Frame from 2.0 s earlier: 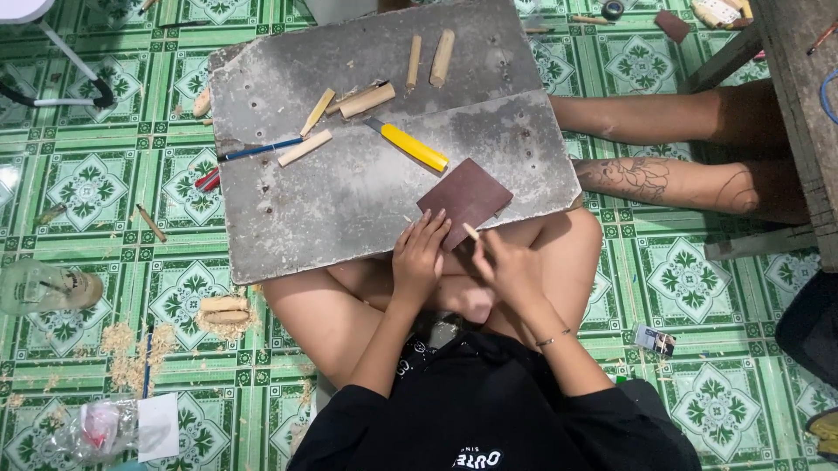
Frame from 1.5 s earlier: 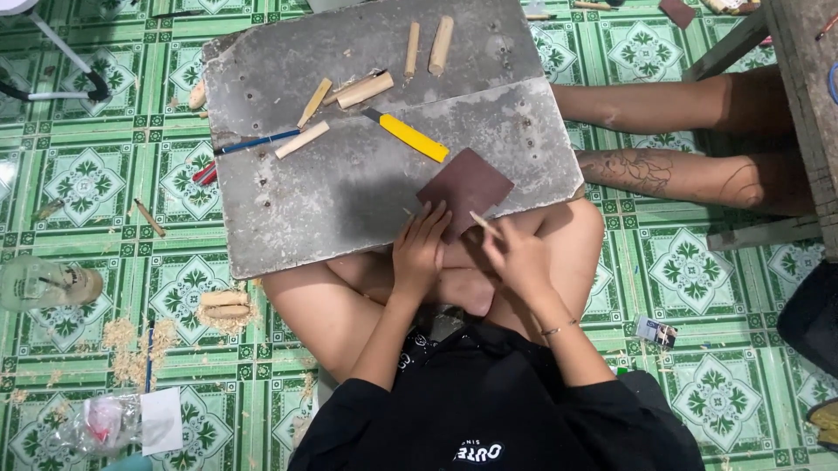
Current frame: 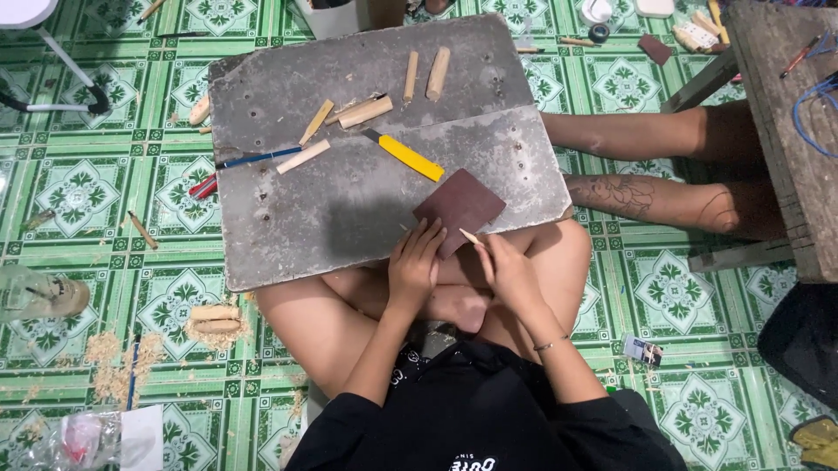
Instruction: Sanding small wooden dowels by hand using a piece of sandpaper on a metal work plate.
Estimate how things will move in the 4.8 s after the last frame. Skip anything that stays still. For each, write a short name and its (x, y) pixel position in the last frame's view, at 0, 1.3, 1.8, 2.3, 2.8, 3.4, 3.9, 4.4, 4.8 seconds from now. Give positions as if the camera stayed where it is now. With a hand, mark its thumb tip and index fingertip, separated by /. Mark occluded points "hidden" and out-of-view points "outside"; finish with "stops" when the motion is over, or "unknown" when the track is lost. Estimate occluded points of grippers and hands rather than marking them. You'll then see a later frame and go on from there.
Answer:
thin tapered wooden dowel: (473, 239) (472, 238) (470, 237) (461, 248) (478, 236) (480, 240) (479, 239) (457, 248) (466, 243)
right hand: (478, 250)/(482, 244) (477, 251)/(481, 246) (473, 250)/(477, 246) (468, 259)/(469, 252) (478, 248)/(489, 253) (482, 250)/(485, 243) (480, 249)/(482, 245) (459, 261)/(460, 253) (470, 259)/(468, 244)

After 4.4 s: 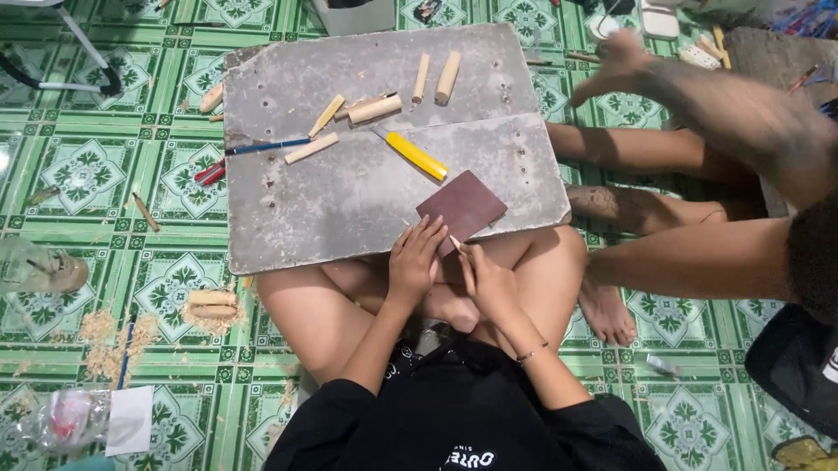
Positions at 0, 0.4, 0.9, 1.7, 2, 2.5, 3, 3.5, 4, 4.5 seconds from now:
thin tapered wooden dowel: (458, 246) (467, 241) (465, 250) (467, 249) (481, 239) (480, 236) (464, 247) (468, 236) (468, 242) (478, 233)
right hand: (459, 258)/(461, 251) (470, 256)/(469, 242) (470, 262)/(476, 257) (472, 262)/(479, 256) (490, 251)/(493, 249) (485, 250)/(485, 236) (471, 269)/(470, 257) (484, 257)/(477, 249) (470, 259)/(474, 248) (480, 249)/(484, 241)

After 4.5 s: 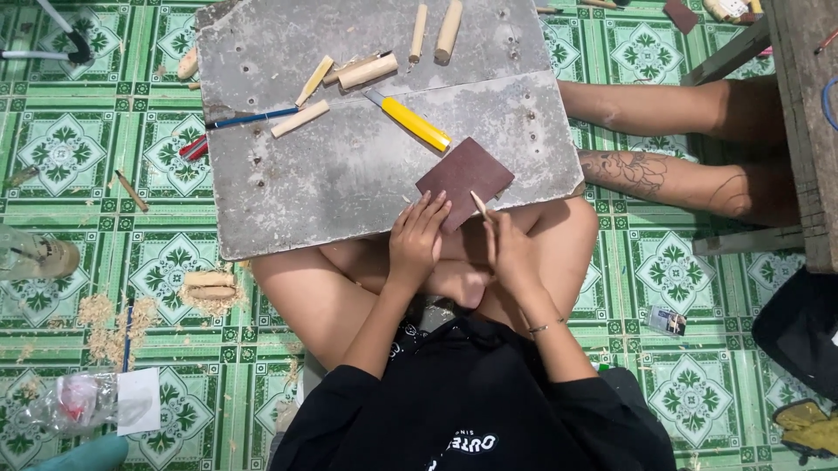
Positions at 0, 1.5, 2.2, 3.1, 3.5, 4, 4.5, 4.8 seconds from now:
thin tapered wooden dowel: (482, 208) (490, 227) (493, 229) (472, 219) (465, 224) (473, 224) (493, 222) (483, 218)
right hand: (484, 226)/(488, 217) (500, 234)/(484, 231) (502, 234)/(485, 237) (478, 233)/(478, 227) (475, 237)/(472, 231) (478, 234)/(479, 228) (501, 233)/(502, 230) (493, 228)/(492, 224)

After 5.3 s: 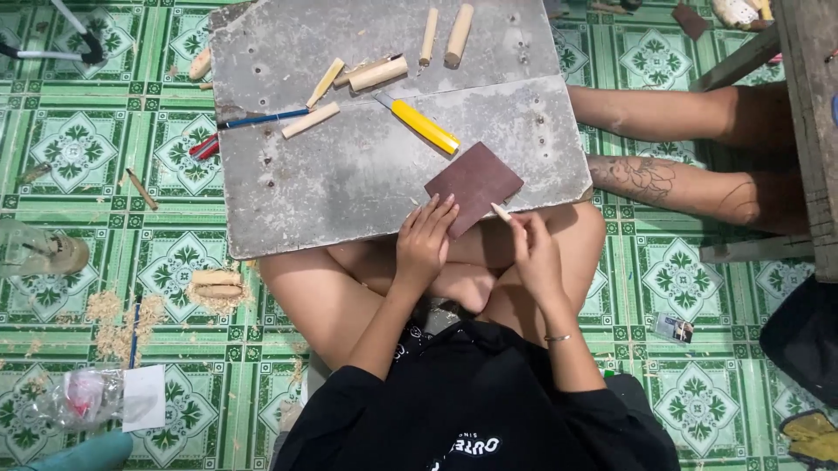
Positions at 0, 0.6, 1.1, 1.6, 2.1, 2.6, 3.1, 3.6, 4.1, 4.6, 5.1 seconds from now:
thin tapered wooden dowel: (503, 215) (479, 227) (496, 218) (476, 225) (474, 230) (478, 233) (478, 231) (482, 217) (498, 205) (510, 195) (489, 206)
right hand: (514, 226)/(511, 220) (493, 232)/(492, 230) (503, 230)/(504, 221) (482, 238)/(482, 230) (472, 238)/(477, 232) (477, 240)/(482, 236) (476, 241)/(478, 233) (487, 226)/(487, 222) (502, 216)/(504, 213) (511, 223)/(513, 208) (497, 229)/(495, 219)

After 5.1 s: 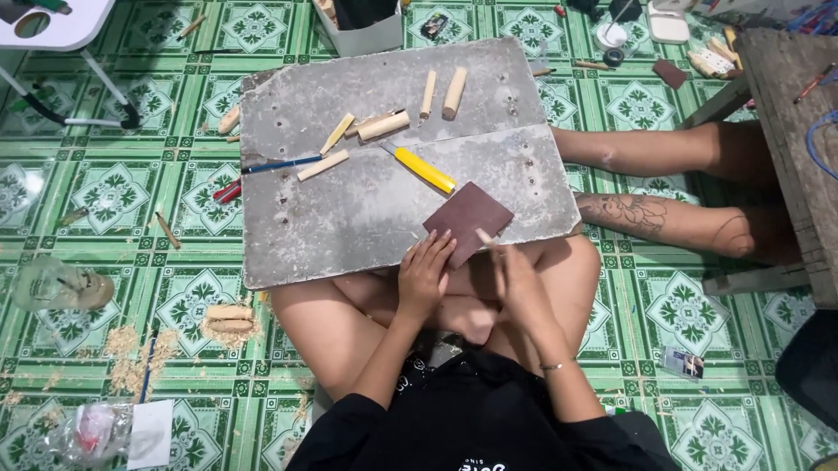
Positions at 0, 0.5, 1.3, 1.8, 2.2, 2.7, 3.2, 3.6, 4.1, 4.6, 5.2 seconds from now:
thin tapered wooden dowel: (486, 238) (478, 246) (489, 240) (471, 259) (481, 251) (499, 249) (471, 259) (475, 253) (467, 255) (489, 253) (487, 257)
right hand: (493, 259)/(492, 250) (486, 259)/(486, 249) (497, 255)/(501, 250) (480, 269)/(481, 266) (487, 264)/(488, 258) (500, 258)/(503, 241) (475, 275)/(475, 263) (482, 267)/(484, 261) (475, 274)/(475, 261) (496, 260)/(491, 253) (495, 266)/(489, 257)

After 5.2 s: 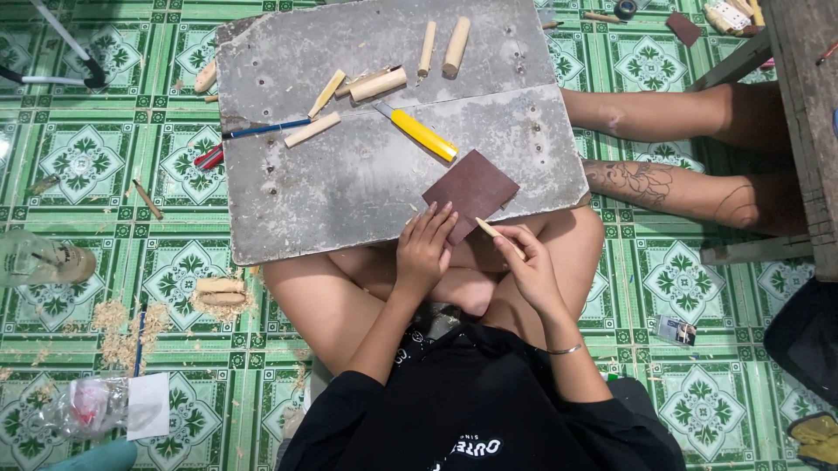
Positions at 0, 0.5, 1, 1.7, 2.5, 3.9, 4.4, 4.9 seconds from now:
thin tapered wooden dowel: (490, 230) (498, 228) (501, 232) (477, 223) (492, 209) (473, 221) (479, 218) (469, 232)
right hand: (497, 240)/(491, 230) (512, 234)/(492, 231) (512, 235)/(489, 240) (480, 232)/(477, 219) (497, 223)/(496, 214) (477, 237)/(474, 230) (484, 232)/(483, 227) (474, 247)/(472, 241)

